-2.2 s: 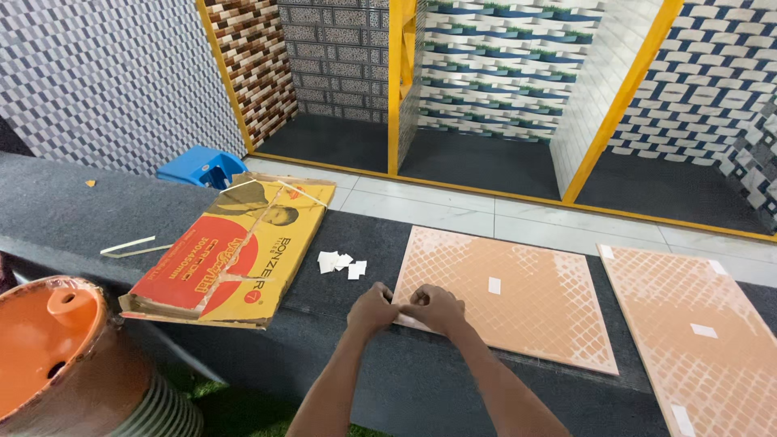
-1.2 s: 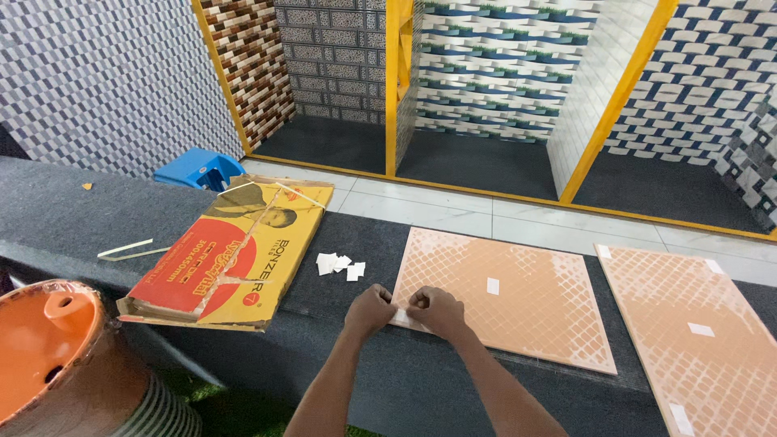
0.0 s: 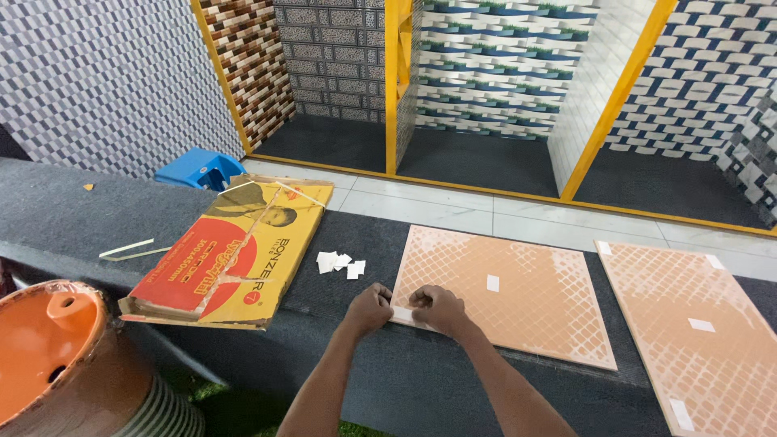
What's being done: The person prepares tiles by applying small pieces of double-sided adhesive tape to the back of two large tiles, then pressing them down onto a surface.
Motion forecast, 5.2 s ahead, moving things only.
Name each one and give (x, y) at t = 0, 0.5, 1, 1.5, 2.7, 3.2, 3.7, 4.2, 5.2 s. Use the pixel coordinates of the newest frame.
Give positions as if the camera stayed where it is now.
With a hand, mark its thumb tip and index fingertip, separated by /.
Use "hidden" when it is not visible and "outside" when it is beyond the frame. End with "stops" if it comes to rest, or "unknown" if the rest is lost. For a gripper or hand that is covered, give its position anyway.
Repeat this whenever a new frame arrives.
left hand: (382, 303)/(390, 295) (398, 307)/(391, 299) (393, 312)/(390, 297) (386, 309)/(390, 296) (386, 307)/(391, 297) (392, 308)/(391, 299) (397, 309)/(391, 298) (389, 312)/(389, 298) (378, 298)/(374, 287)
right hand: (412, 316)/(413, 301) (403, 307)/(413, 303) (399, 309)/(413, 303) (408, 310)/(412, 300) (407, 317)/(410, 302) (410, 310)/(414, 301) (400, 309)/(413, 301) (410, 312)/(411, 301) (388, 293)/(394, 288)

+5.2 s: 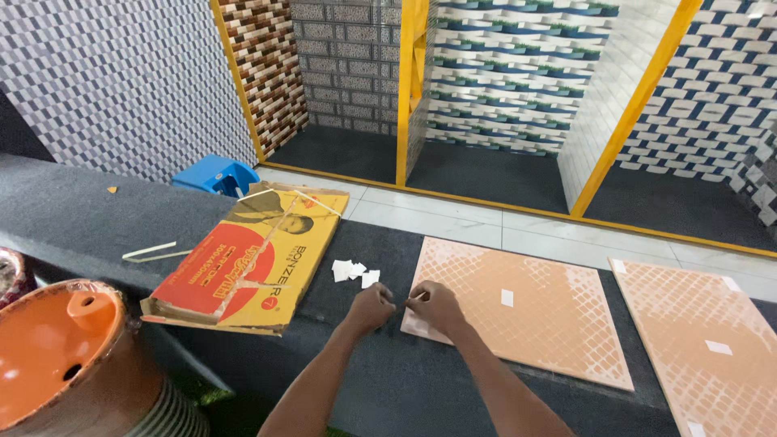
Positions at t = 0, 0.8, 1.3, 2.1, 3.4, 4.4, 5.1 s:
small white piece of double-sided tape: hidden (375, 283) (377, 276) (399, 307) (341, 349) (327, 343) (350, 344)
left hand: (392, 308)/(388, 297) (361, 289)/(364, 277) (368, 284)/(368, 281) (403, 315)/(399, 319) (334, 357)/(344, 353) (324, 350)/(332, 346) (314, 351)/(321, 346)
right hand: (403, 303)/(408, 299) (373, 290)/(379, 280) (373, 280)/(377, 281) (409, 308)/(404, 309) (334, 344)/(341, 338) (329, 351)/(332, 354) (363, 343)/(360, 352)

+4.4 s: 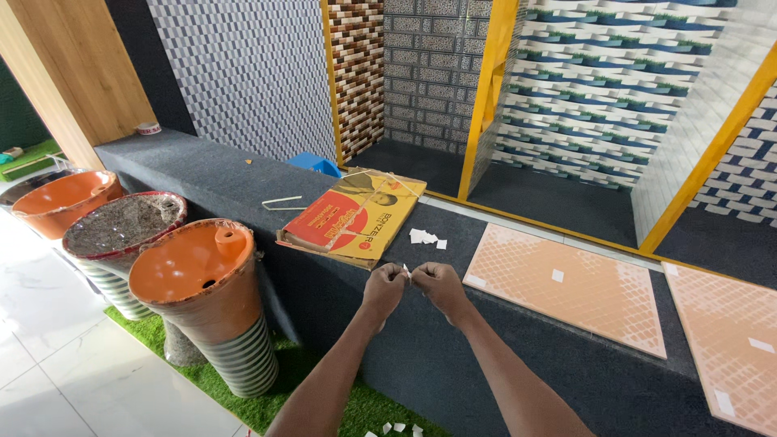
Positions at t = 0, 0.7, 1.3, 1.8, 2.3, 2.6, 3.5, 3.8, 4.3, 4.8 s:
small white piece of double-sided tape: (408, 272) (426, 272) (428, 272) (457, 248) (490, 247) (508, 238) (538, 243) (565, 254) (596, 283) (620, 299)
white tape backing paper: (404, 268) (405, 276) (380, 352) hidden hidden hidden hidden hidden hidden hidden
left hand: (404, 277)/(409, 278) (395, 281)/(399, 281) (403, 279)/(404, 277) (455, 252)/(458, 252) (493, 247)/(494, 245) (508, 233)/(511, 236) (534, 234)/(541, 242) (564, 239)/(564, 246) (600, 291)/(592, 279) (619, 303)/(618, 293)
right hand: (410, 274)/(410, 280) (436, 273)/(433, 280) (438, 273)/(436, 280) (468, 255)/(465, 257) (501, 257)/(498, 259) (516, 248)/(510, 249) (544, 247)/(540, 249) (575, 259)/(571, 258) (605, 286)/(606, 273) (628, 302)/(629, 291)

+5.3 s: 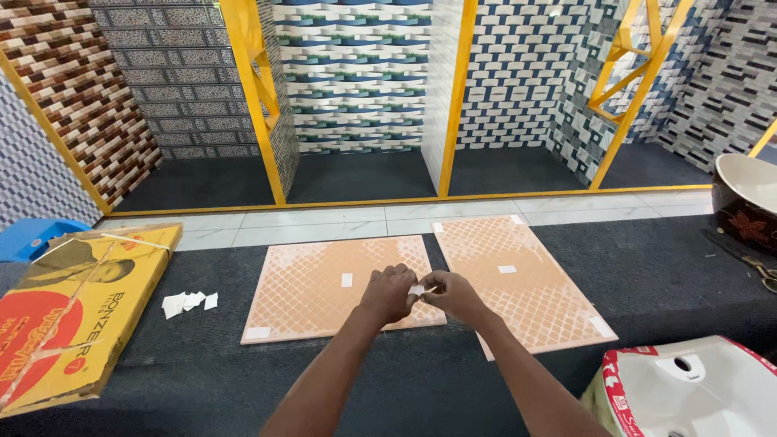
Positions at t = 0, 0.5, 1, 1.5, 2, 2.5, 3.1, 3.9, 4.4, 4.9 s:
small white piece of double-sided tape: (419, 290) (425, 307) (430, 314) (433, 317) stops
left hand: (416, 298)/(413, 285) (416, 309)/(411, 298) (416, 310)/(413, 305) (419, 312)/(415, 308) (425, 316)/(416, 310) (426, 318)/(415, 310) (420, 316)/(417, 312) (433, 325)/(415, 310) (427, 324)/(415, 313) (426, 320)/(417, 315)
right hand: (421, 298)/(421, 285) (432, 312)/(434, 300) (438, 318)/(436, 310) (438, 319)/(435, 307) (438, 321)/(436, 307) (437, 312)/(439, 307) (431, 316)/(445, 321) (438, 319)/(444, 319) (436, 320)/(446, 319) (442, 319)/(439, 313)

